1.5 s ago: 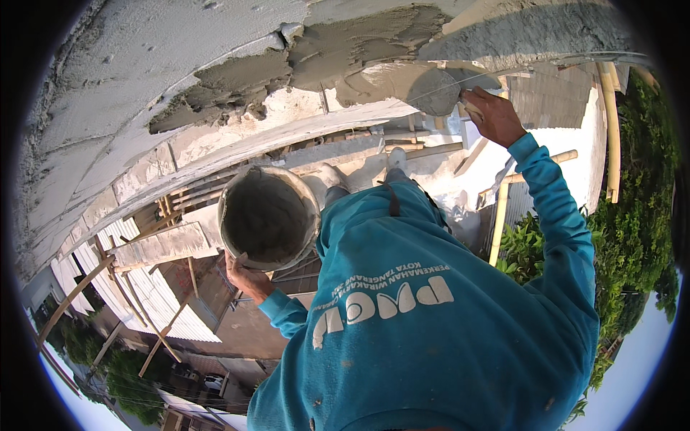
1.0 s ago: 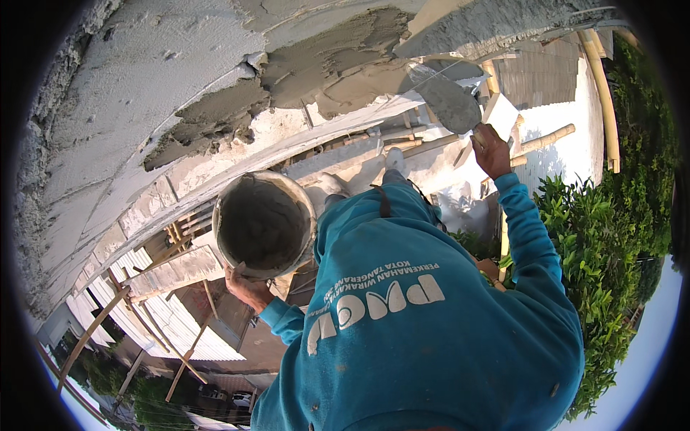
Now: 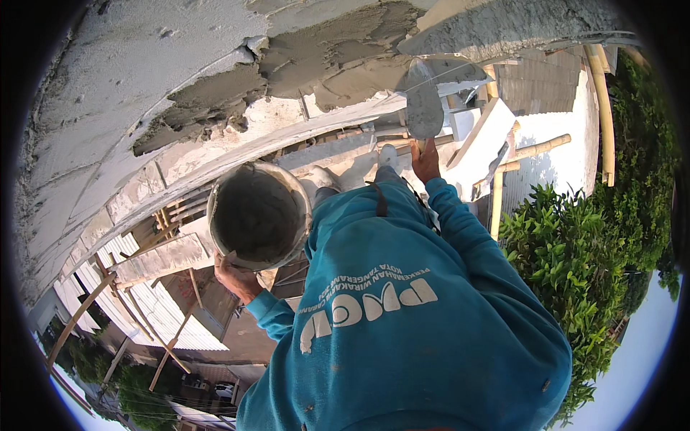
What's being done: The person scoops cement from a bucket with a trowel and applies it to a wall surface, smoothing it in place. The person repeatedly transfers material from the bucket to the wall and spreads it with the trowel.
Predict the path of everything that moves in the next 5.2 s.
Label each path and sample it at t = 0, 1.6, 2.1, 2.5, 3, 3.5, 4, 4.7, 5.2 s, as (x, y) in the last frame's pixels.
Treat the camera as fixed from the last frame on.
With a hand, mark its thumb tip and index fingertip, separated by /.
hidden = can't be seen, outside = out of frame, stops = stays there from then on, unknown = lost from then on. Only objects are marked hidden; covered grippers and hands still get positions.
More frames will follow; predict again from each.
plastic cement bucket: (259, 215) (249, 222) (251, 215) (254, 222) (257, 231) (257, 236) (253, 227) (254, 219) (249, 215)
wooden-handled trowel: (424, 112) (300, 209) (308, 178) (316, 120) (263, 143) (246, 157) (290, 132) (369, 129) (378, 153)
left hand: (230, 257)/(225, 244) (241, 258)/(238, 247) (235, 263)/(240, 257) (238, 265)/(239, 254) (243, 275)/(229, 260) (247, 278)/(237, 266) (240, 269)/(226, 254) (232, 264)/(218, 245) (221, 260)/(214, 242)
right hand: (414, 144)/(426, 129) (324, 213)/(316, 197) (343, 193)/(341, 195) (349, 154)/(343, 133) (304, 167)/(294, 149) (290, 176)/(277, 160) (336, 157)/(320, 135) (393, 169)/(393, 146) (395, 186)/(397, 167)

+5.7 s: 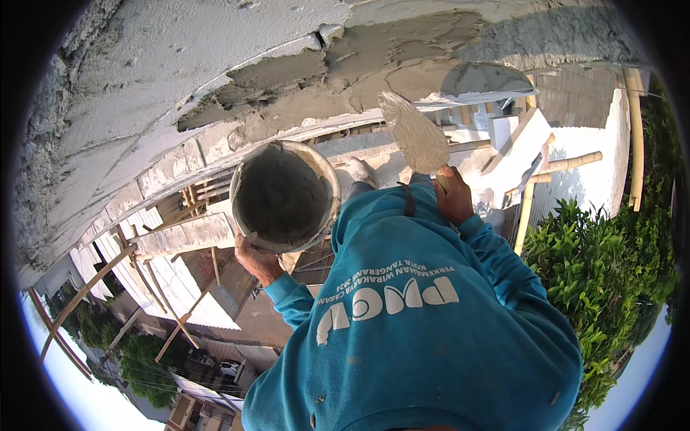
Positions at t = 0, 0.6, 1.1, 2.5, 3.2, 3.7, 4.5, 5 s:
plastic cement bucket: (285, 196) (284, 198) (298, 200) (312, 201) (319, 211) (318, 202) (372, 189) (395, 170)
wooden-handled trowel: (420, 142) (488, 135) (512, 121) (549, 93) (527, 112) (493, 144) (389, 165) (401, 181)
left hand: (248, 237)/(246, 219) (258, 242)/(255, 231) (272, 242)/(267, 231) (283, 246)/(274, 231) (293, 257)/(278, 238) (292, 251)/(275, 233) (349, 221)/(347, 224) (367, 199)/(357, 181)
right hand: (434, 183)/(437, 166) (492, 171)/(498, 160) (520, 160)/(526, 144) (557, 124)/(559, 116) (513, 140)/(523, 133) (498, 169)/(502, 156) (419, 176)/(410, 165) (434, 192)/(422, 180)

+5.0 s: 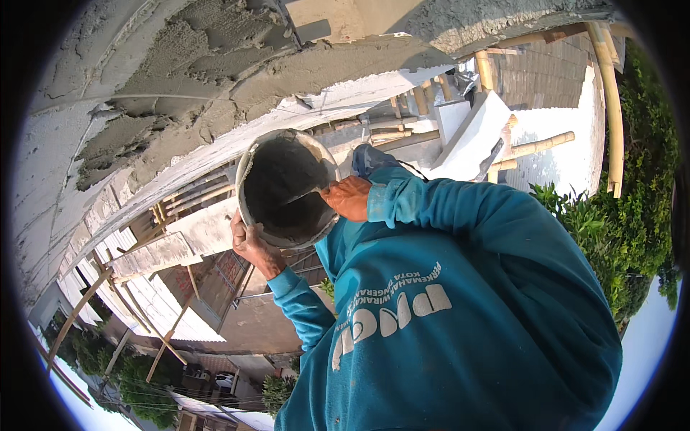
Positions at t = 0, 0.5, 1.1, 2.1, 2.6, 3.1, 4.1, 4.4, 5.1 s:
plastic cement bucket: (287, 189) (316, 180) (384, 154) (456, 185) (462, 150) (452, 130) (483, 136) (503, 139) (497, 133)
wooden-handled trowel: (304, 196) (320, 174) (413, 160) (409, 204) (459, 186) (483, 160) (453, 152) (475, 153) (455, 141)
left hand: (256, 225)/(247, 207) (291, 209)/(275, 186) (370, 175)/(362, 181) (447, 168)/(422, 159) (447, 127)/(442, 130) (437, 112)/(438, 112) (472, 118)/(462, 114) (499, 135)/(486, 129) (491, 106)/(479, 106)
right hand: (343, 204)/(330, 191) (343, 205)/(339, 193) (420, 193)/(423, 180) (384, 236)/(383, 235) (441, 214)/(439, 213) (464, 165)/(469, 170) (458, 189)/(463, 182) (466, 180)/(471, 176) (455, 174)/(444, 160)

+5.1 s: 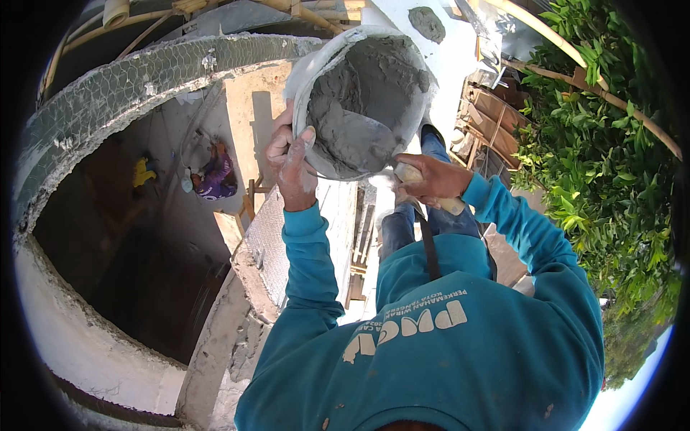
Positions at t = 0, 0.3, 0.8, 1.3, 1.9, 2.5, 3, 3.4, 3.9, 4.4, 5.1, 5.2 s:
plastic cement bucket: (361, 102) (353, 72) (348, 89) (340, 93) (324, 104) (340, 94) (349, 88) (358, 90) (371, 93) (363, 69) (372, 120) (374, 132)
wooden-handled trowel: (370, 145) (412, 87) outside (401, 72) (388, 95) (380, 98) (391, 95) (394, 90) (417, 117) (387, 117) outside outside
left hand: (304, 131)/(307, 145) (305, 108)/(308, 113) (322, 122)/(324, 135) (326, 116)/(325, 136) (309, 122)/(313, 134) (314, 116)/(315, 127) (324, 109)/(320, 123) (326, 113)/(321, 129) (366, 128)/(354, 144) (328, 102)/(333, 113) (364, 154)/(363, 160) (368, 165)/(365, 168)
right hand: (403, 189)/(393, 163) (431, 140)/(430, 125) (421, 33)/(430, 22) (452, 110)/(451, 93) (431, 127)/(428, 108) (437, 122)/(423, 104) (450, 126)/(437, 108) (449, 124)/(438, 106) (445, 156)/(434, 121) (421, 158)/(414, 153) (413, 24)/(421, 11) (423, 39)/(432, 30)

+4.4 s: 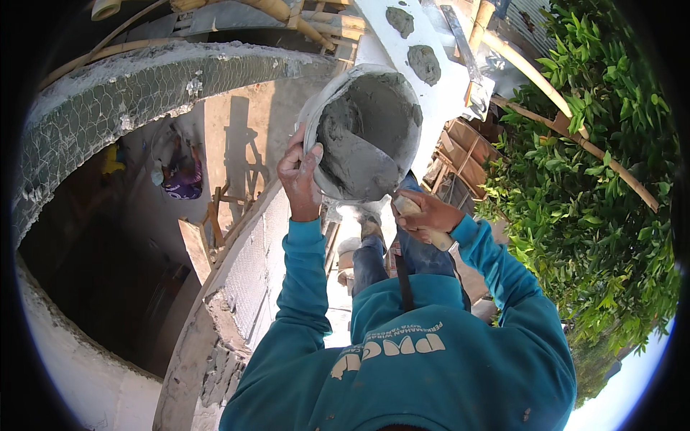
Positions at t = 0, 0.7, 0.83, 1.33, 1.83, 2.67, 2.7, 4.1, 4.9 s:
plastic cement bucket: (361, 134) (347, 152) (346, 165) (341, 212) (357, 238) (366, 232) (364, 232) (364, 216) (364, 216)
wooden-handled trowel: (372, 173) (417, 23) (427, 38) (432, 94) (436, 99) (452, 119) (454, 120) (377, 40) (400, 27)
left hand: (315, 151)/(317, 163) (338, 190)/(337, 196) (340, 200)/(336, 203) (348, 249)/(345, 248) (379, 264)/(375, 257) (365, 248)/(365, 245) (361, 248)/(361, 245) (431, 116)/(414, 100) (432, 116)/(412, 100)
right hand: (400, 222)/(393, 211) (412, 64)/(423, 51) (418, 81)/(429, 72) (422, 129)/(427, 126) (428, 131)/(432, 128) (445, 142)/(446, 137) (445, 143)/(447, 138) (379, 41)/(386, 42) (416, 57)/(417, 45)

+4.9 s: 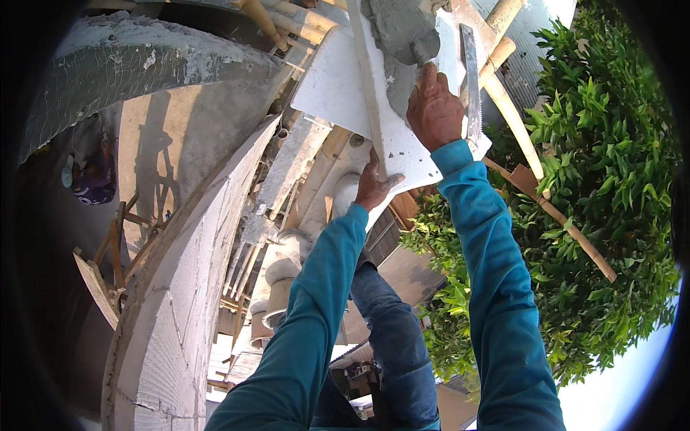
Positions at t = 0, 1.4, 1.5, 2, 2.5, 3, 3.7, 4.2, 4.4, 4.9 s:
wooden-handled trowel: (411, 34) (443, 96) (432, 110) (461, 79) (438, 102) (409, 152) (453, 30) (472, 61) (459, 84) (417, 132)
left hand: (402, 178)/(377, 146) (325, 160)/(321, 139) (324, 159)/(319, 140) (318, 168)/(311, 157) (319, 171)/(314, 158) (323, 172)/(316, 160) (322, 171)/(314, 159) (321, 171)/(314, 159) (320, 169)/(313, 160) (315, 170)/(306, 160)
right hand: (419, 92)/(429, 73) (451, 142)/(454, 136) (436, 156)/(442, 149) (458, 128)/(467, 114) (447, 153)/(455, 142) (427, 191)/(434, 181) (469, 74)/(472, 64) (476, 100)/(481, 94) (471, 130)/(470, 121) (411, 177)/(421, 168)

